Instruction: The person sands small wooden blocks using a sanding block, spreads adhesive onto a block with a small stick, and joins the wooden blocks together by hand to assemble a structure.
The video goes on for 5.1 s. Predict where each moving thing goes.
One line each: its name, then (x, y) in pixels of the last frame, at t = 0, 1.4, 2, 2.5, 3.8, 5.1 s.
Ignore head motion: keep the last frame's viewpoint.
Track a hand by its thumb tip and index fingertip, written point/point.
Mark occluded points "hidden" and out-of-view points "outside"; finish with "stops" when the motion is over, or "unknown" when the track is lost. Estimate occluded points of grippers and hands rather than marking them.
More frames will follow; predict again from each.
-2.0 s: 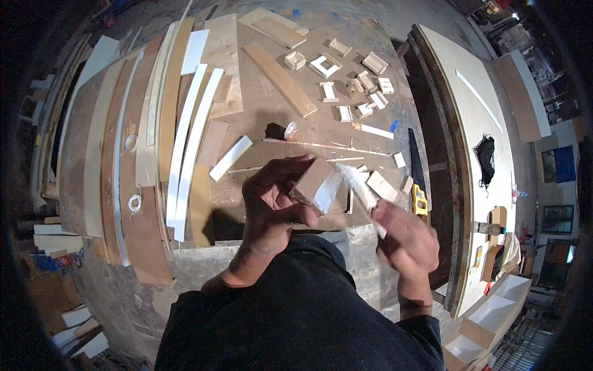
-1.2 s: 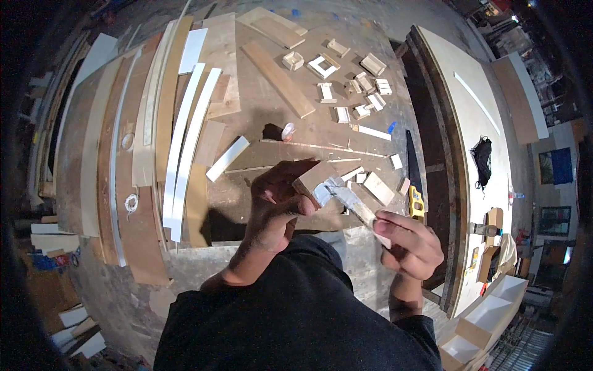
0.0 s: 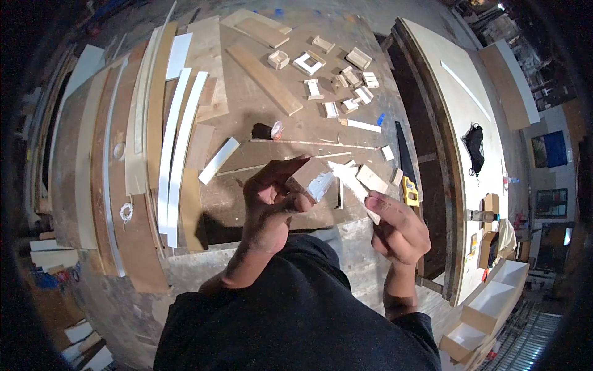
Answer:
small flat plywood block: (310, 180) (278, 163) (300, 166) (362, 164) (426, 175) (442, 158)
glue-coated wooden stick: (358, 189) (347, 176) (338, 166) (404, 171) (445, 164) (453, 152)
left hand: (313, 207)/(300, 154) (276, 189)/(269, 139) (294, 194)/(287, 141) (370, 194)/(335, 140) (436, 191)/(411, 165) (450, 174)/(429, 146)
right hand: (376, 213)/(390, 234) (365, 197)/(376, 213) (375, 190)/(391, 203) (424, 185)/(433, 186) (453, 184)/(469, 194) (460, 168)/(474, 175)

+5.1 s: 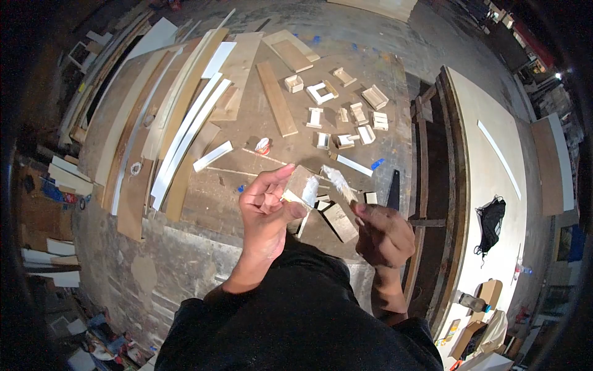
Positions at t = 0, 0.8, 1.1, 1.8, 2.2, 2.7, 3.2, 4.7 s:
small flat plywood block: (301, 187) (256, 174) (228, 165) (168, 139) (161, 135) (151, 132) (150, 133) (144, 137)
glue-coated wooden stick: (344, 190) (300, 183) (257, 179) (188, 156) (171, 152) (177, 145) (184, 147) (192, 139)
left hand: (307, 210)/(285, 169) (255, 190)/(247, 156) (226, 182)/(226, 148) (164, 161)/(166, 127) (160, 157)/(157, 126) (150, 149)/(148, 122) (156, 151)/(142, 126) (142, 152)/(140, 129)
right hand: (356, 216)/(372, 231) (317, 213)/(324, 222) (278, 209)/(282, 218) (205, 180)/(196, 180) (187, 172)/(179, 172) (191, 170)/(188, 175) (199, 169)/(195, 166) (216, 162)/(207, 160)

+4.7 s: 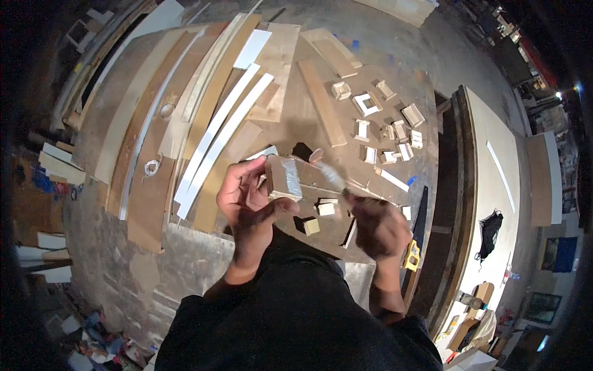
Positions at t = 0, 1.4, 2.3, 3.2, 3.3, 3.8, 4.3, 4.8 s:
small flat plywood block: (284, 177) (252, 169) (270, 185) (264, 187) (268, 186) (287, 192) (287, 200) (291, 203)
glue-coated wooden stick: (335, 179) (329, 154) (320, 154) stops
L-shaped plywood block assembly: (311, 226) (311, 226) (312, 221) (307, 206) (308, 205) (307, 208) (305, 216) (307, 219)
left hand: (294, 204)/(260, 158) (254, 189)/(245, 151) (270, 202)/(264, 168) (264, 202)/(265, 174) (269, 198)/(270, 172) (284, 207)/(289, 177) (281, 216)/(289, 184) (279, 220)/(289, 187)
right hand: (365, 210)/(363, 210) (327, 154)/(334, 157) (301, 223)/(320, 223) (300, 212)/(308, 201) (303, 212)/(308, 196) (302, 224)/(306, 194) (299, 234)/(304, 195) (306, 238)/(311, 205)

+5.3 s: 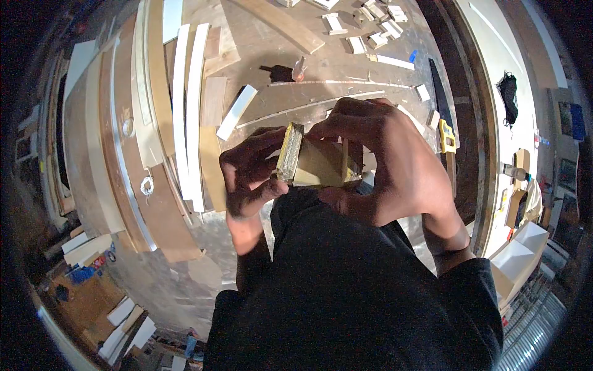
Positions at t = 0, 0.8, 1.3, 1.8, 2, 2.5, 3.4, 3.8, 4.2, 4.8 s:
small flat plywood block: (290, 152) (302, 162) (314, 166) (317, 159) (322, 160) (334, 166) (329, 144) (328, 145) (329, 147) (326, 143)
L-shaped plywood block assembly: (327, 163) (338, 170) (349, 173) (355, 171) (359, 172) (371, 176) (364, 160) (362, 160) (363, 164) (357, 162)
left hand: (288, 194)/(279, 131) (300, 204)/(290, 142) (309, 201)/(303, 170) (305, 192)/(300, 144) (311, 194)/(305, 147) (327, 201)/(315, 154) (317, 172)/(309, 137) (313, 171)/(307, 138) (311, 164)/(309, 144) (307, 173)/(290, 129)
right hand: (348, 190)/(328, 138) (348, 204)/(332, 151) (351, 212)/(346, 156) (351, 209)/(353, 148) (356, 205)/(359, 138) (350, 210)/(370, 133) (341, 186)/(366, 120) (342, 181)/(357, 136) (344, 183)/(356, 139) (341, 189)/(357, 140)

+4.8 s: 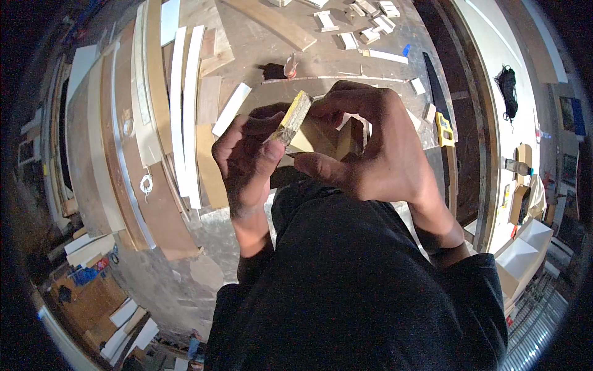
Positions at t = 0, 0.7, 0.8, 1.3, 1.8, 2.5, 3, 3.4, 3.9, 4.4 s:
small flat plywood block: (293, 119) (300, 118) (300, 116) (303, 117) (302, 119) (320, 104) (323, 106) (320, 108) stops
L-shaped plywood block assembly: (329, 139) (336, 135) (335, 135) (344, 133) (340, 133) (336, 145) (338, 152) (338, 152) (335, 149) (340, 152)
left hand: (274, 148)/(259, 109) (290, 142)/(284, 118) (288, 138)/(284, 119) (295, 134)/(289, 126) (279, 131)/(285, 127) (301, 132)/(285, 95) (296, 126)/(285, 114) (291, 126)/(280, 115) (292, 125)/(282, 111) (286, 126)/(282, 115)
right hand: (309, 163)/(326, 115) (313, 151)/(332, 114) (315, 145)/(334, 108) (320, 147)/(324, 120) (321, 145)/(322, 119) (349, 140)/(322, 109) (353, 138)/(319, 121) (349, 140)/(322, 126) (339, 138)/(317, 123) (345, 144)/(321, 124)

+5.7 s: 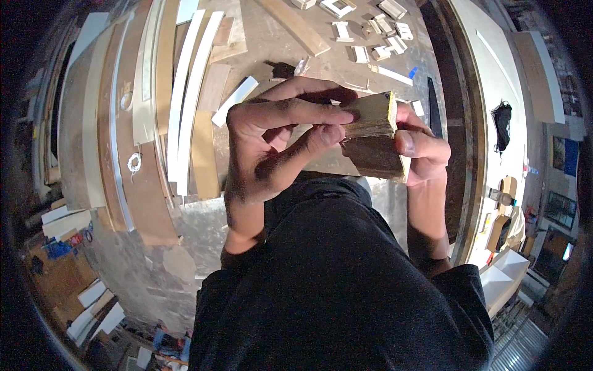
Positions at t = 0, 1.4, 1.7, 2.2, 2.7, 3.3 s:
small flat plywood block: (369, 113) (363, 108) (364, 106) (365, 106) (367, 88) (360, 83)
L-shaped plywood block assembly: (377, 156) (371, 151) (367, 151) (367, 151) (360, 132) (356, 124)
left hand: (340, 132)/(348, 116) (344, 130)/(342, 107) (344, 127)/(338, 109) (344, 128)/(338, 100) (366, 161)/(361, 76) (356, 136)/(354, 67)
right hand: (388, 141)/(372, 117) (387, 141)/(352, 116) (374, 139)/(351, 121) (376, 136)/(351, 121) (374, 115)/(354, 103) (369, 107)/(351, 96)

